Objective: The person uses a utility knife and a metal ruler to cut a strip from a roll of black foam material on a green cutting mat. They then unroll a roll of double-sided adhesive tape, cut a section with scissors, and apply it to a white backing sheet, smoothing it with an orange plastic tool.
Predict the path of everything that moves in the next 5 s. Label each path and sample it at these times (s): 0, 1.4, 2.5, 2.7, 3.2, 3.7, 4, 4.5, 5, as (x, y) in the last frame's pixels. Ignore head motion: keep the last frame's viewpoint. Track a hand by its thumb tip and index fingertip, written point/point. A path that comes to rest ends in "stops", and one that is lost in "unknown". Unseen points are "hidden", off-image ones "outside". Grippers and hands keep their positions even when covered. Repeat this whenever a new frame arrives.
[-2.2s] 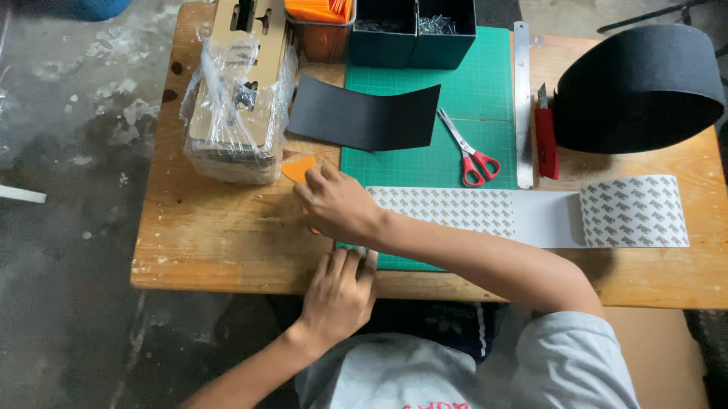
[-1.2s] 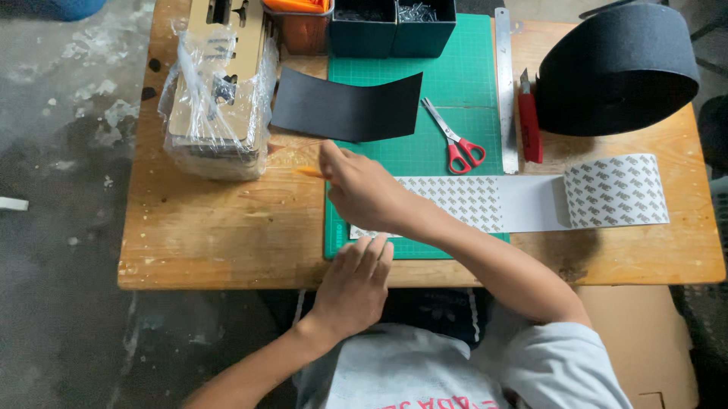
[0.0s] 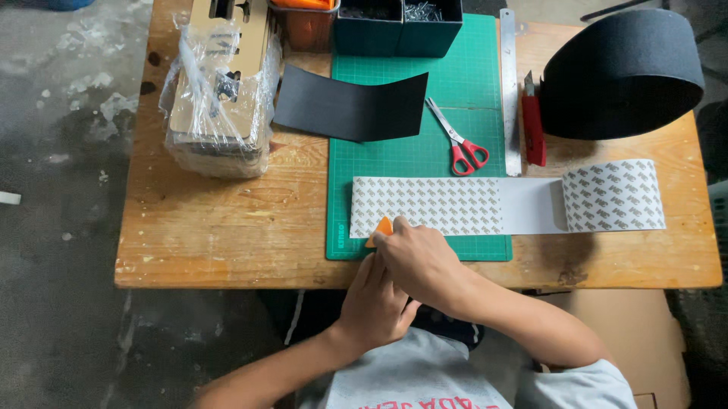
orange plastic scraper: (382, 232) (425, 220) (389, 183) (390, 177) (380, 200) (382, 172) (374, 218) (354, 173) (463, 226)
left hand: (418, 300)/(411, 259) (422, 294)/(417, 251) (424, 296)/(415, 255) (424, 296)/(416, 254) (413, 288)/(416, 254) (410, 290)/(416, 256) (415, 286)/(419, 267) (419, 292)/(420, 258) (433, 292)/(421, 233)
right hand: (395, 250)/(387, 248) (432, 233)/(420, 224) (406, 193)/(390, 188) (397, 190)/(386, 181) (403, 205)/(394, 206) (395, 189)/(386, 188) (382, 238)/(377, 236) (365, 190)/(355, 186) (468, 242)/(464, 239)

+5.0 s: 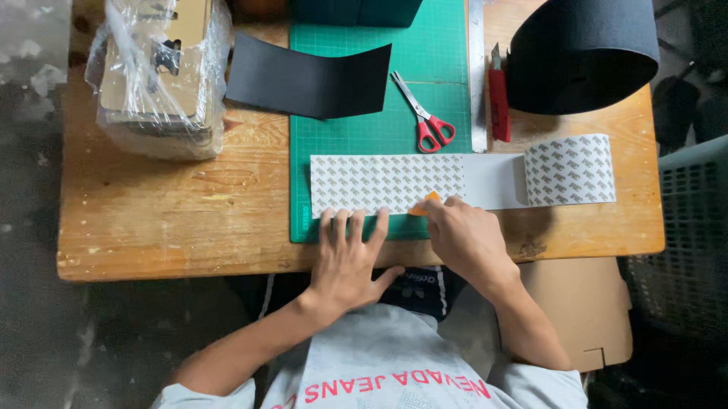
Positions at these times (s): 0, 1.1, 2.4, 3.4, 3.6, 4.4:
orange plastic scraper: (428, 204) (423, 186) (401, 160) (386, 159) (390, 150) (363, 166)
left hand: (399, 271)/(385, 214) (431, 271)/(416, 210) (435, 275)/(415, 225) (427, 273)/(415, 214) (425, 270)/(414, 211) (426, 276)/(415, 222)
right hand: (433, 221)/(429, 218) (429, 199)/(424, 199) (399, 185)/(399, 174) (398, 172)/(398, 168) (397, 166)/(396, 161) (376, 173)/(377, 173)

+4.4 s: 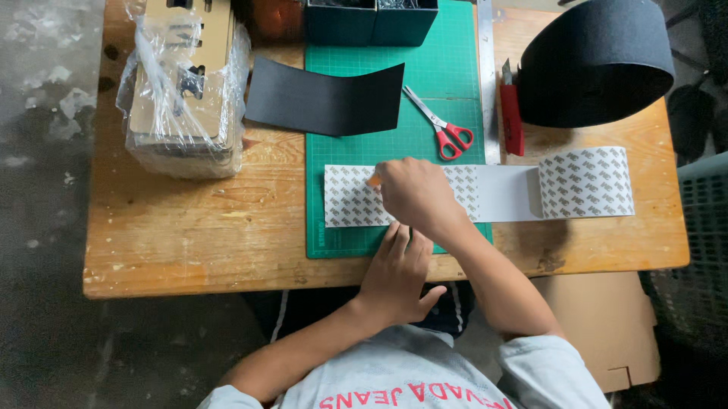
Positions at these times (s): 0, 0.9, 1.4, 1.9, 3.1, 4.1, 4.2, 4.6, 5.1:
orange plastic scraper: (377, 181) (383, 183) (402, 186) (444, 200) (437, 187) (479, 174) (475, 170) (488, 179) (480, 209)
left hand: (442, 290)/(430, 236) (438, 286)/(429, 228) (434, 279)/(422, 224) (457, 277)/(435, 222) (458, 280)/(434, 221) (493, 270)/(468, 213) (493, 271)/(470, 213) (492, 274)/(467, 215) (466, 263)/(452, 220)
right hand: (390, 187)/(391, 187) (393, 187)/(394, 189) (411, 196)/(409, 195) (450, 216)/(452, 218) (440, 200)/(440, 195) (482, 189)/(476, 186) (481, 184)/(476, 180) (496, 184)/(497, 181) (487, 223)/(482, 216)

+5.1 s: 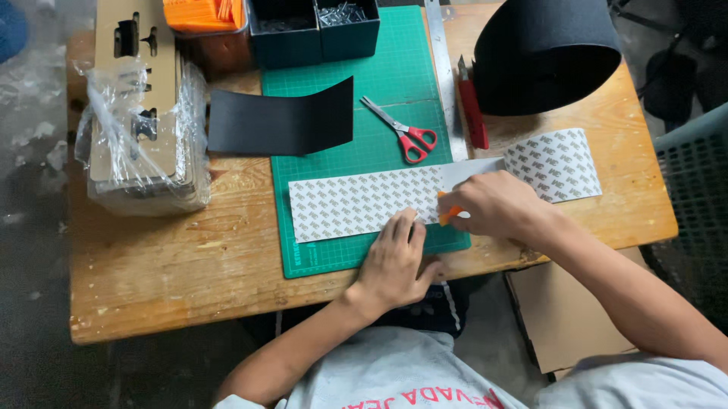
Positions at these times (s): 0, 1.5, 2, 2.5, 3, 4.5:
orange plastic scraper: (448, 210) (389, 180) (375, 190) (315, 190) (328, 229) (286, 177)
left hand: (441, 266)/(421, 225) (448, 285)/(427, 240) (442, 284)/(421, 248) (438, 292)/(427, 249) (421, 270)/(397, 253) (418, 274)/(396, 225)
right hand: (456, 223)/(451, 217) (384, 196)/(385, 193) (377, 205)/(375, 198) (320, 198)/(319, 194) (331, 246)/(331, 240) (296, 193)/(288, 184)

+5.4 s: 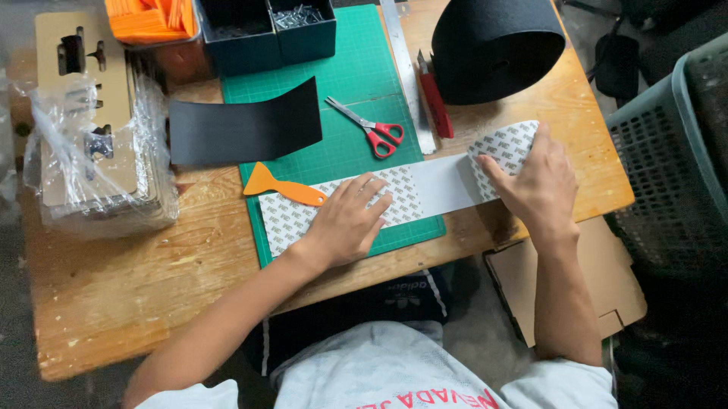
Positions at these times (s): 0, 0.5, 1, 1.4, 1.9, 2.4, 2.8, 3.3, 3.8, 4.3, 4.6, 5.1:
red utility knife: (433, 98) (433, 98) (433, 98) (424, 83) (428, 99) (423, 110) (424, 109) (425, 197) (462, 254) (466, 276) (457, 276) (458, 276)
metal ruler: (406, 73) (406, 73) (406, 73) (406, 73) (404, 66) (400, 65) (407, 69) (411, 138) (424, 198) (428, 229) (418, 231) (421, 223)
roll of double-sided tape: (507, 157) (519, 166) stops
left hand: (384, 222)/(392, 196) (390, 233)/(406, 193) (390, 234)/(416, 202) (390, 234)/(412, 203) (390, 234)/(412, 203) (389, 233)/(413, 201) (389, 236)/(411, 204) (390, 234)/(405, 206) (400, 212)/(402, 206) (405, 210)/(418, 191) stops
right hand: (481, 157)/(544, 121) (496, 165)/(557, 131) (455, 138)/(473, 112) (436, 109)/(441, 103) (414, 126)/(445, 113) (415, 126)/(435, 131) (424, 133)/(431, 120) (428, 218)/(433, 207) (448, 268)/(446, 271) (447, 291)/(446, 287) (441, 290)/(440, 286) (443, 288)/(440, 287)

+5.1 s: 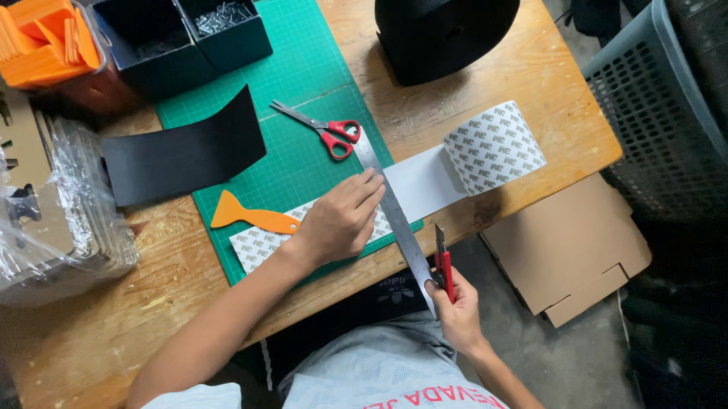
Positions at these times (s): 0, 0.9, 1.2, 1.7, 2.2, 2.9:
red utility knife: (444, 268) (442, 270) (441, 270) (441, 270) (450, 237) (395, 191)
right hand: (430, 283)/(427, 281) (429, 284)/(426, 277) (429, 284)/(426, 279) (430, 284)/(426, 276) (442, 256)/(446, 240) (408, 226)/(402, 186)

